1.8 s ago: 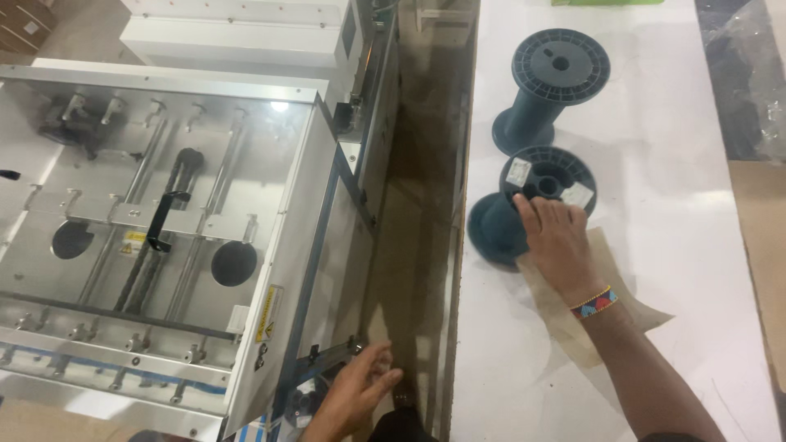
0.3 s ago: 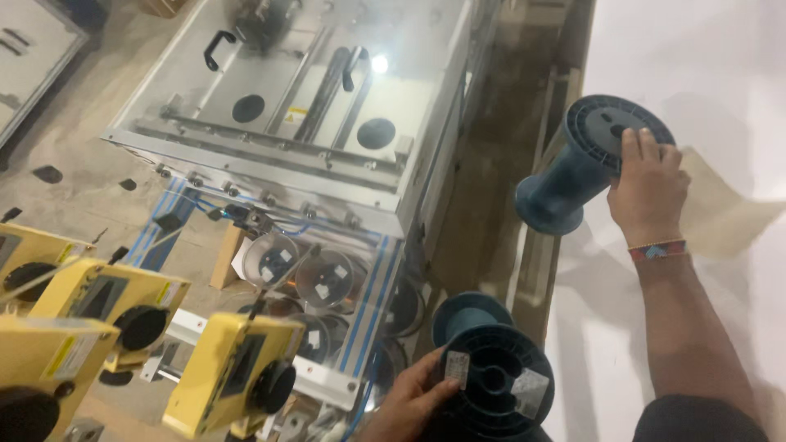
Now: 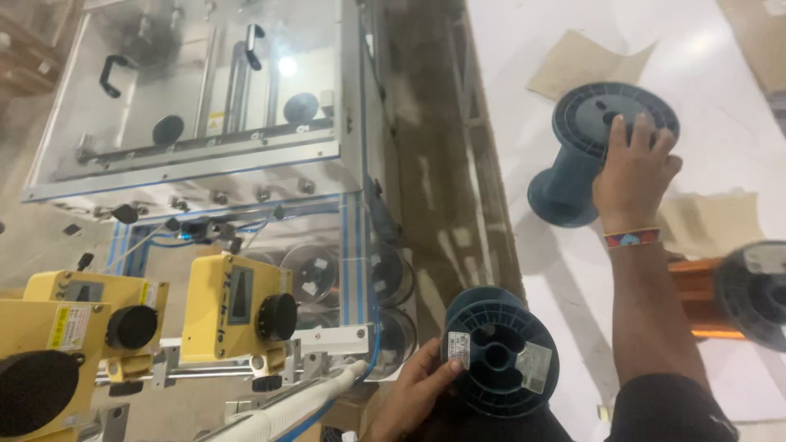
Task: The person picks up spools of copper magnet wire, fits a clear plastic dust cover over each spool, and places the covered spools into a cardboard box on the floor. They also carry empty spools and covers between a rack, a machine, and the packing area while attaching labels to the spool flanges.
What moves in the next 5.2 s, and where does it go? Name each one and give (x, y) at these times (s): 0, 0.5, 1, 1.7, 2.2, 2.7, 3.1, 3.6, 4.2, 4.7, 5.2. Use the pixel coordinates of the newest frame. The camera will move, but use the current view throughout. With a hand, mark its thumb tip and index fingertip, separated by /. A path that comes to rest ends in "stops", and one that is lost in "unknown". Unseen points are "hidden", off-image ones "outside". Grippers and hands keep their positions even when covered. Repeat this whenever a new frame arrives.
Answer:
empty dark spool with white labels: (495, 349) (580, 323) (609, 271) (594, 290) (594, 290) (594, 290) (594, 290) hidden hidden hidden hidden
empty dark spool with plain flange: (597, 150) (657, 158) (653, 181) (653, 181) hidden hidden hidden hidden hidden hidden hidden
full copper wire spool: hidden hidden hidden outside outside outside outside outside (358, 440) (361, 439) outside
left hand: (458, 362)/(466, 344) (555, 334)/(561, 324) (601, 270)/(598, 263) outside outside outside outside outside outside outside outside
right hand: (614, 163)/(619, 126) (659, 196)/(708, 138) outside/(595, 433) (606, 428)/(614, 421) (627, 407)/(629, 400) outside outside outside outside/(359, 428) (350, 438)/(356, 423) outside

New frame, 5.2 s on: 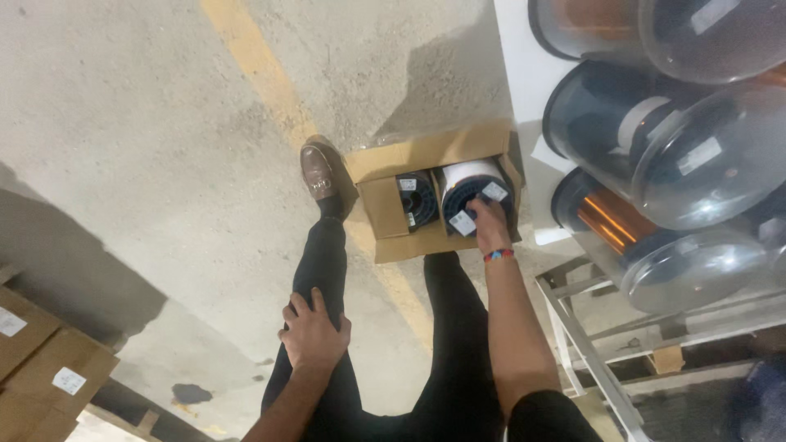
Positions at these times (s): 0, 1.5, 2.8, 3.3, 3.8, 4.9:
full copper wire spool: (475, 196) (406, 221) hidden (400, 215) (394, 216) (401, 216)
white paper wrapper: (470, 173) (395, 194) hidden (421, 188) (407, 189) (378, 183)
left hand: (343, 319)/(312, 290) (340, 229)/(337, 204) unknown
right hand: (466, 195)/(468, 189) (416, 256)/(416, 249) outside outside unknown

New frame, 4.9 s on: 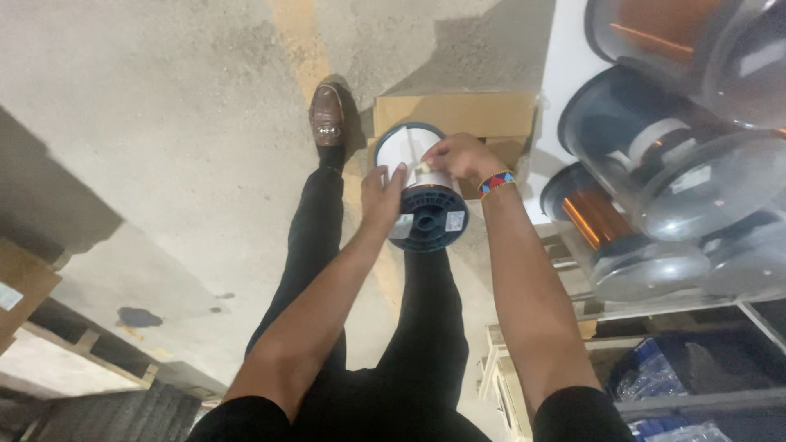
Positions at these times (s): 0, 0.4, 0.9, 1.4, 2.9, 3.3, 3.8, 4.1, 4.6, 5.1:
white paper wrapper: (409, 156) (455, 171) (491, 321) (549, 347) (477, 366) (543, 328) (474, 197) (473, 164) (483, 155) (478, 151)
left hand: (413, 131)/(389, 136) (449, 171)/(440, 184) (498, 308)/(505, 248) (479, 343)/(540, 309) (460, 353)/(460, 328) (502, 345)/(505, 308) (413, 197)/(400, 177) (410, 163)/(401, 149) (395, 171)/(392, 162) (400, 170)/(398, 164)
right hand: (417, 160)/(414, 158) (533, 222)/(532, 216) (504, 382)/(501, 368) outside (486, 416)/(476, 370) (512, 343)/(525, 332) (484, 212)/(484, 184) (480, 172)/(482, 152) (499, 166)/(503, 154) (460, 145)/(470, 138)

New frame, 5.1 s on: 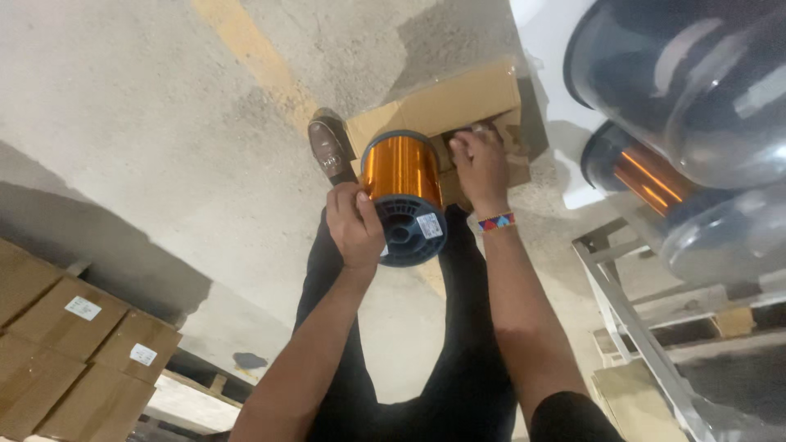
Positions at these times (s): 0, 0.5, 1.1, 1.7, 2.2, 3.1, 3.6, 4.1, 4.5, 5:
clear plastic cover tube: (688, 80) (688, 80) (688, 80) (688, 80) (688, 80) (688, 80) (688, 80) (688, 80) (735, 77) (747, 90)
clear round plastic lid: (734, 104) (734, 104) (734, 104) (734, 104) (734, 104) (734, 104) (734, 104) (734, 104) (755, 87) (769, 106)
left hand: (363, 190)/(362, 184) (420, 176)/(419, 167) (454, 200)/(455, 192) (464, 200)/(462, 193) (432, 227)/(436, 222) outside outside/(781, 135) (766, 57)/(744, 33) outside/(690, 56) (783, 29)/(709, 75)
right hand: (444, 144)/(457, 132) (465, 166)/(465, 168) (501, 184)/(495, 184) (438, 203)/(436, 197) (444, 245)/(447, 240) outside (761, 168)/(755, 162) (757, 156)/outside outside outside

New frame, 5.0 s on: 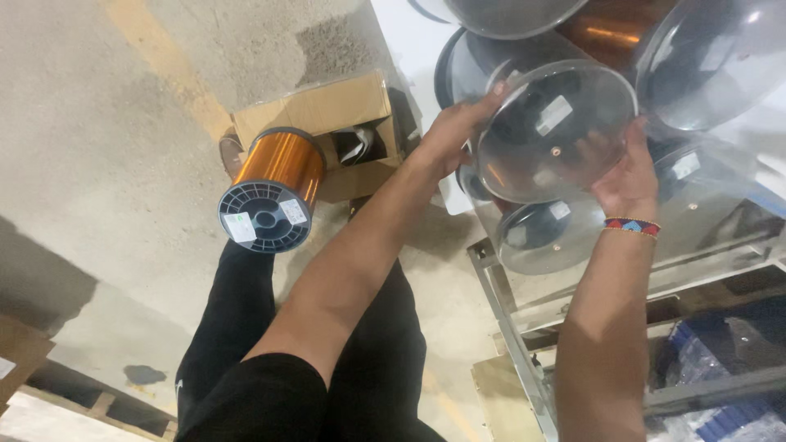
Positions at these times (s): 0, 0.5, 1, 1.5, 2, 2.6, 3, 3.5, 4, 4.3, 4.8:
clear plastic cover tube: (534, 117) (534, 121) (518, 170) (316, 338) (288, 371) (292, 307) (299, 382) (262, 355) (350, 314) (598, 191) (563, 102)
clear round plastic lid: (555, 131) (547, 142) (516, 236) (289, 400) outside outside outside outside outside (157, 375) (252, 335)
left hand: (514, 67)/(504, 101) (512, 69)/(484, 115) (452, 163)/(440, 190) (291, 393)/(302, 295) outside/(231, 422) outside/(90, 425) outside/(152, 419) (141, 395)/(142, 372) outside/(177, 385) (109, 312)/(152, 312) (177, 294)/(225, 304)
right hand: (643, 116)/(608, 118) (651, 131)/(617, 127) (634, 262)/(609, 224) (377, 379)/(362, 376) (353, 242)/(375, 246) (393, 273)/(392, 285) (420, 304)/(421, 283) (349, 409)/(351, 339) (413, 384)/(446, 339) (573, 279)/(601, 256) (569, 155)/(547, 141)

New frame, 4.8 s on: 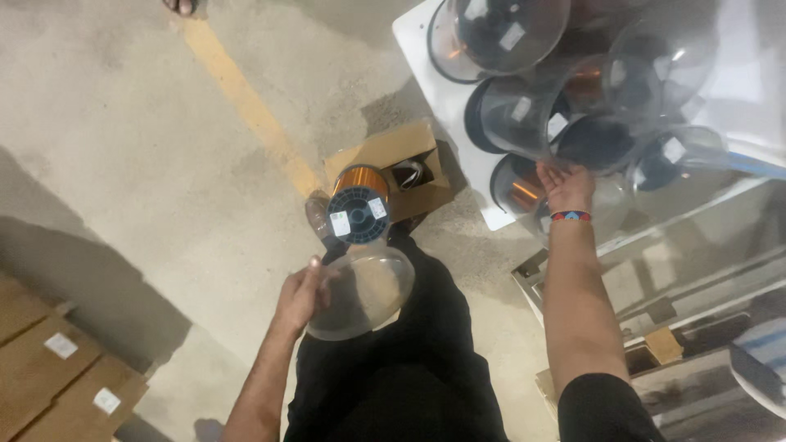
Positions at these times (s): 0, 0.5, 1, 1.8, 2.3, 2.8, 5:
clear plastic cover tube: (559, 117) (532, 112) (503, 127) stops
clear round plastic lid: (359, 292) (386, 233) (425, 296) (450, 191) (317, 195) (358, 264) (356, 216)
empty dark spool with white labels: (518, 117) (518, 117) (530, 118) (548, 109) (570, 150) (415, 411) hidden
left hand: (314, 258)/(336, 277) (339, 185)/(362, 209) (404, 229)/(417, 261) (400, 182)/(410, 198) (222, 160)/(254, 176) (343, 223)/(341, 215) (305, 174)/(305, 194)
right hand: (573, 154)/(555, 148) (546, 144)/(518, 157) (544, 129)/(559, 117) (521, 132)/(531, 138) (505, 179)/(514, 173) (408, 407)/(412, 402) unknown

